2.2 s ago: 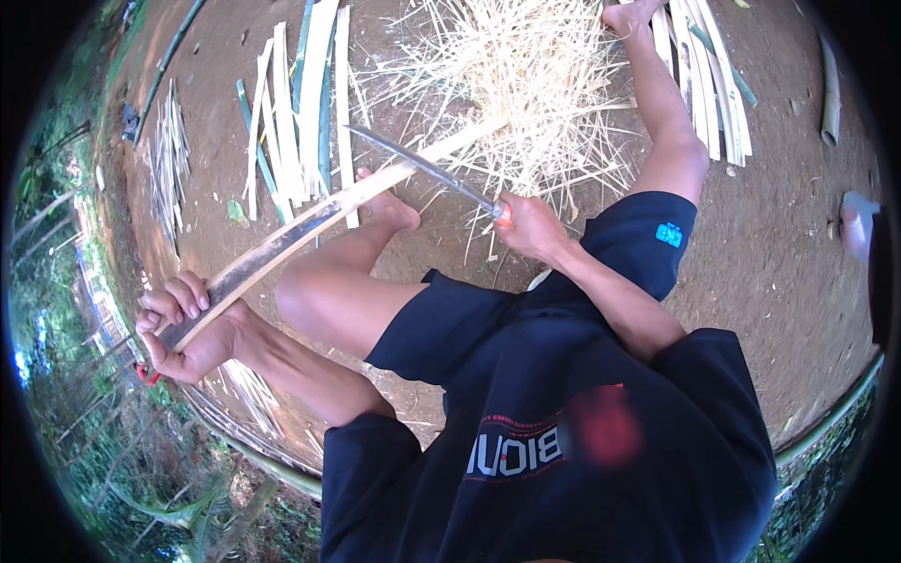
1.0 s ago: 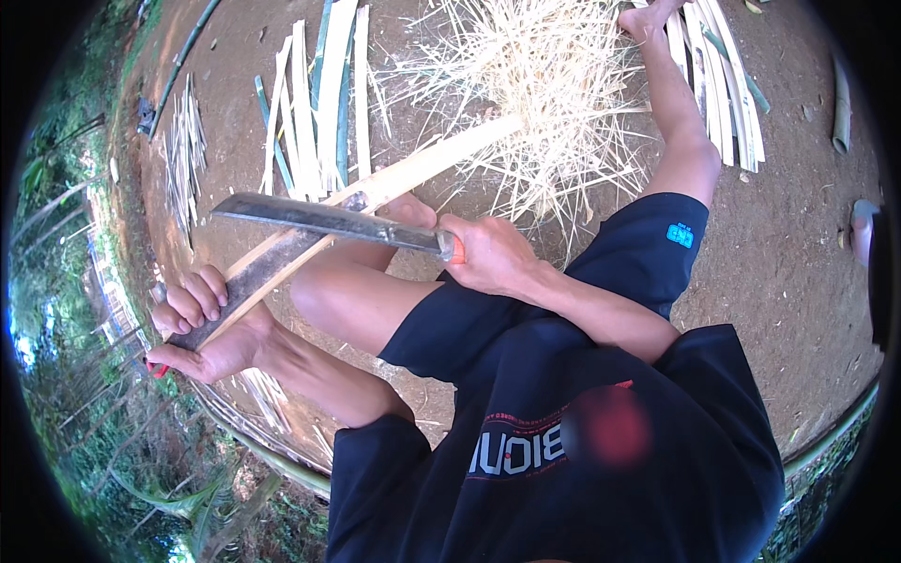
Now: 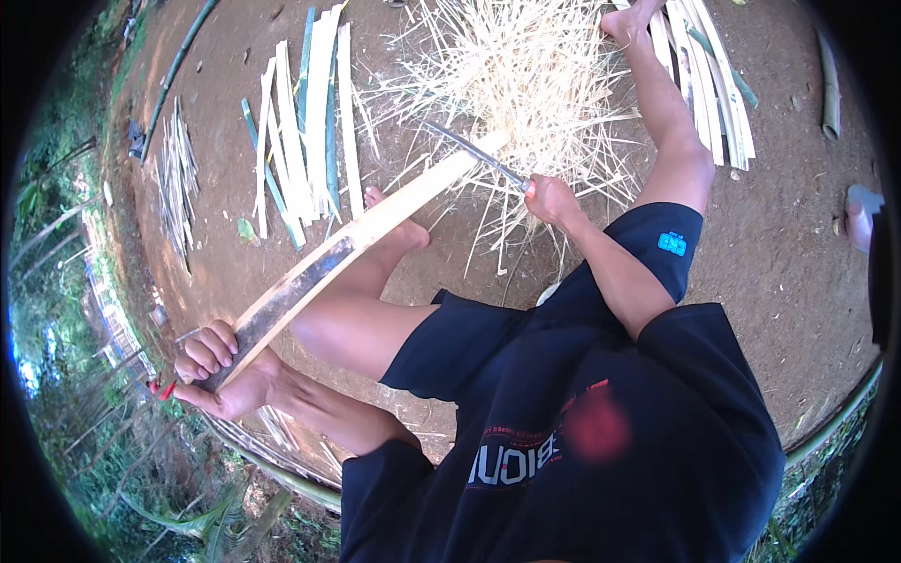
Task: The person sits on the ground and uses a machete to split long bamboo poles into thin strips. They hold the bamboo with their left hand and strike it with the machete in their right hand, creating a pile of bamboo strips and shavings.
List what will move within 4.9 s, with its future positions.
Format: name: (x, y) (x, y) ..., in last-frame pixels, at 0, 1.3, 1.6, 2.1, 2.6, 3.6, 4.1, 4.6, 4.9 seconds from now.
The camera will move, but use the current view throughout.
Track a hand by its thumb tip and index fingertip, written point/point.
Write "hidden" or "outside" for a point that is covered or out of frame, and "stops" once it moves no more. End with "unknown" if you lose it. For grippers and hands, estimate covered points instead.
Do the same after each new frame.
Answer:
machete with orange handle: (503, 170) (382, 297) (406, 271) (430, 225) (497, 171) (397, 264) (414, 253) (426, 244) (459, 213)
split bamboo slat with green back: (351, 239) (320, 288) (322, 285) (336, 259) (334, 251) (337, 264) stops
left hand: (172, 393)/(203, 380) (211, 444)/(218, 424) (211, 449)/(217, 428) (203, 439)/(207, 418) (194, 433)/(200, 417) (189, 406)/(205, 401) (188, 415)/(206, 409) (187, 405)/(203, 405) (186, 407)/(202, 407)
right hand: (532, 195)/(534, 190) (457, 306)/(460, 291) (462, 292)/(464, 282) (482, 250)/(482, 241) (518, 196)/(523, 192) (456, 284)/(459, 272) (477, 271)/(475, 260) (489, 251)/(487, 242) (510, 228)/(512, 224)

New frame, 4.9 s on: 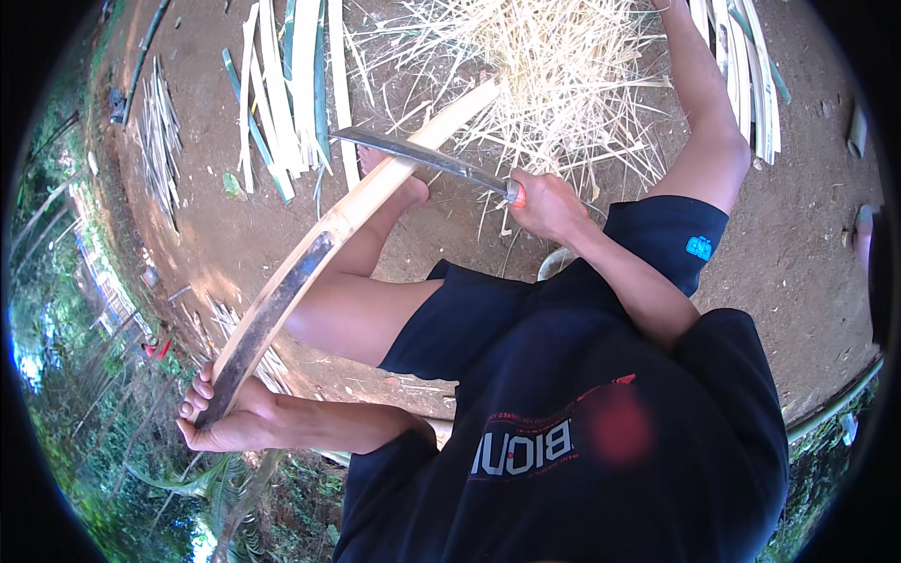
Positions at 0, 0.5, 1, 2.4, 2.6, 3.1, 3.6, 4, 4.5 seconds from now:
machete with orange handle: (465, 170) (536, 120) (434, 185) (513, 144) (525, 128) (539, 123) (373, 278) (408, 239) (433, 218)
split bamboo slat with green back: (328, 234) (319, 230) (327, 236) (322, 237) (320, 237) (315, 232) (322, 258) (331, 287) (346, 251)
left hand: (176, 416)/(192, 414) (176, 404)/(188, 392) (191, 437)/(194, 403) (180, 426)/(191, 399) (181, 421)/(190, 394) (177, 402)/(188, 379) (194, 451)/(204, 417) (208, 464)/(226, 437) (205, 458)/(221, 438)
right hand: (522, 191)/(523, 187) (553, 155)/(556, 147) (491, 216)/(493, 208) (549, 164)/(552, 156) (555, 159)/(560, 154) (559, 152)/(565, 152) (458, 283)/(457, 268) (478, 267)/(481, 255) (497, 244)/(499, 232)

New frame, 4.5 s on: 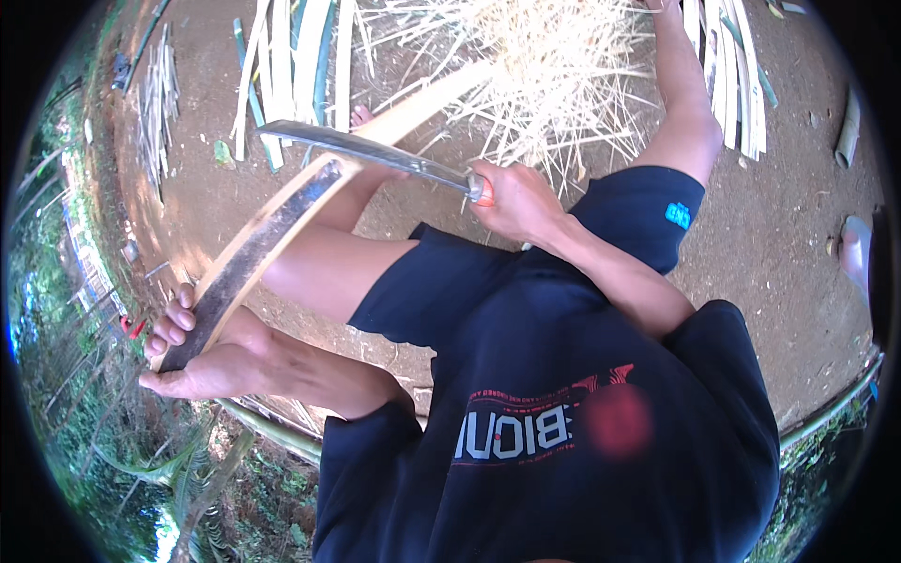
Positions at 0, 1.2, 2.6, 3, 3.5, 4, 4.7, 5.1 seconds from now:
machete with orange handle: (420, 167) (402, 184) (425, 158) (453, 143) (487, 128) (511, 122) (523, 120) (449, 136)
split bamboo slat with green back: (331, 172) (291, 177) (332, 158) (325, 159) (318, 157) (315, 168) (304, 155) (317, 165)
left hand: (142, 379)/(162, 352) (122, 376)/(132, 313) (134, 409)/(145, 344) (131, 388)/(143, 329) (119, 382)/(134, 320) (124, 374)/(139, 315) (125, 343)/(137, 289) (135, 371)/(147, 315)
right hand: (481, 198)/(483, 187) (469, 206)/(472, 197) (487, 186)/(487, 177) (504, 175)/(505, 166) (522, 164)/(525, 158) (538, 152)/(541, 150) (532, 155)/(536, 151) (490, 172)/(492, 165)

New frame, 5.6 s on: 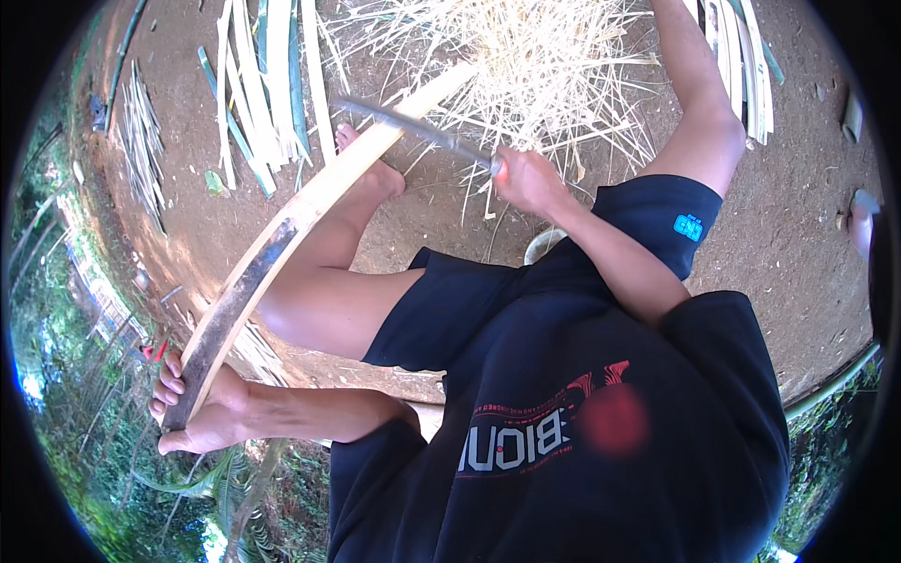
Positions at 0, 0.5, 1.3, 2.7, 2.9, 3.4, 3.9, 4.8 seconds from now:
machete with orange handle: (453, 145) (478, 120) (492, 118) (392, 202) (429, 166) (475, 133) (493, 124) (490, 101)
split bamboo slat with green back: (290, 225) (290, 231) (280, 224) (299, 244) (297, 242) (297, 239) (266, 202) (288, 208)
left hand: (165, 452)/(166, 414) (168, 456)/(171, 417) (162, 421)/(168, 391) (176, 471)/(184, 443) (175, 469)/(187, 441) (173, 451)/(184, 426) (122, 425)/(105, 364) (138, 434)/(131, 371)
right hand: (502, 172)/(505, 165) (516, 146)/(520, 142) (504, 157)/(508, 154) (467, 223)/(469, 210) (489, 201)/(490, 187) (519, 163)/(521, 153) (510, 164)/(515, 157) (521, 133)/(525, 131)

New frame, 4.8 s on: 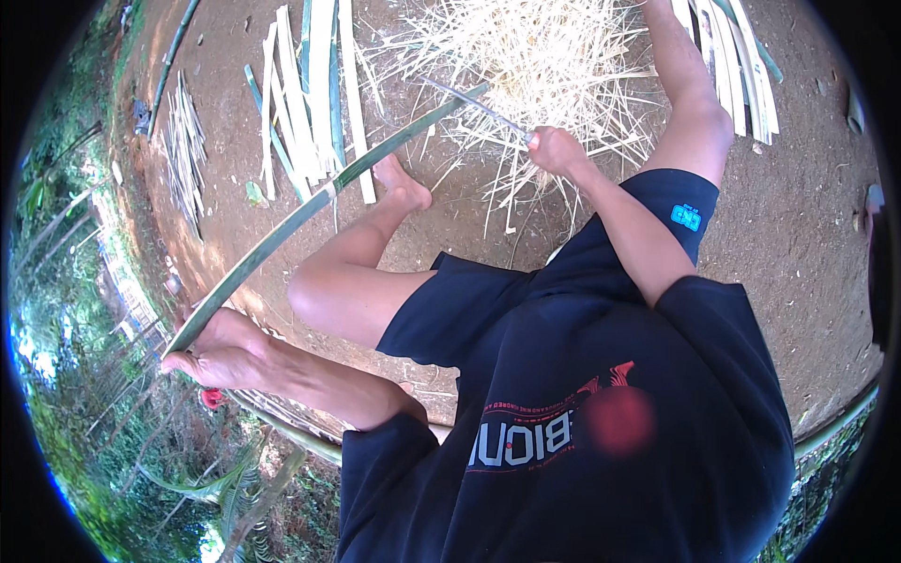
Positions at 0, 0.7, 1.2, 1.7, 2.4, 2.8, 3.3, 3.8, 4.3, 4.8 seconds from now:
machete with orange handle: (504, 121) (479, 146) (403, 207) (500, 138) (344, 256) (372, 243) (385, 225) (384, 226) (445, 160) (463, 143)
split bamboo slat with green back: (324, 196) (307, 194) (311, 214) (313, 209) (309, 221) (319, 222) (315, 237) (313, 223) (321, 214) (313, 221)
left hand: (154, 371)/(162, 316) (139, 340)/(153, 330) (161, 366)/(175, 352) (161, 374)/(183, 360) (178, 344)/(182, 363) (185, 350)/(192, 379) (190, 358)/(201, 387) (186, 352)/(196, 382) (180, 347)/(186, 388) (170, 345)/(180, 373)
right hand: (533, 149)/(538, 148) (503, 188)/(504, 176) (462, 238)/(464, 226) (521, 163)/(522, 157) (416, 259)/(416, 242) (441, 253)/(440, 240) (448, 250)/(449, 235) (452, 246)/(452, 230) (487, 187)/(488, 178) (506, 164)/(510, 158)

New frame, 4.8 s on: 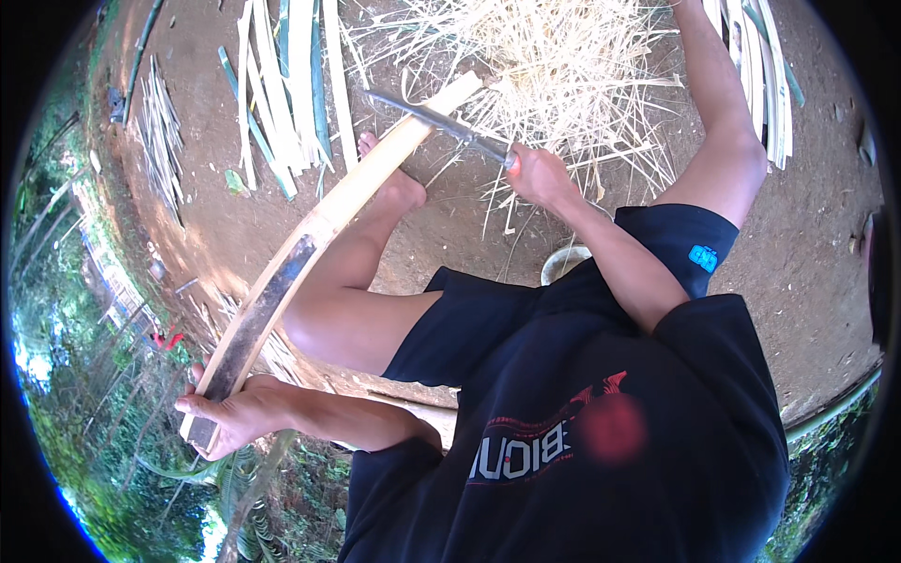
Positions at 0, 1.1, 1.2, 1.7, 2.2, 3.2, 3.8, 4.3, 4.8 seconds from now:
machete with orange handle: (472, 138) (452, 215) (438, 233) (523, 128) (542, 120) (568, 202) (568, 202) (545, 124) (553, 145)
split bamboo slat with green back: (308, 241) (324, 260) (323, 262) (322, 246) (288, 239) (320, 138) (415, 196) (267, 180) (262, 147)
left hand: (176, 400)/(188, 418) (199, 412)/(203, 403) (198, 416)/(202, 404) (190, 412)/(192, 399) (152, 392)/(160, 392) (245, 266)/(199, 221) (423, 293)/(433, 280) (91, 320)/(85, 310) (64, 266)/(59, 272)
right hand: (516, 164)/(520, 156) (505, 246)/(508, 237) (504, 250)/(505, 240) (550, 162)/(555, 157) (566, 152)/(572, 147) (470, 234)/(477, 236) (464, 176)/(441, 196) (569, 157)/(579, 134) (550, 166)/(556, 171)

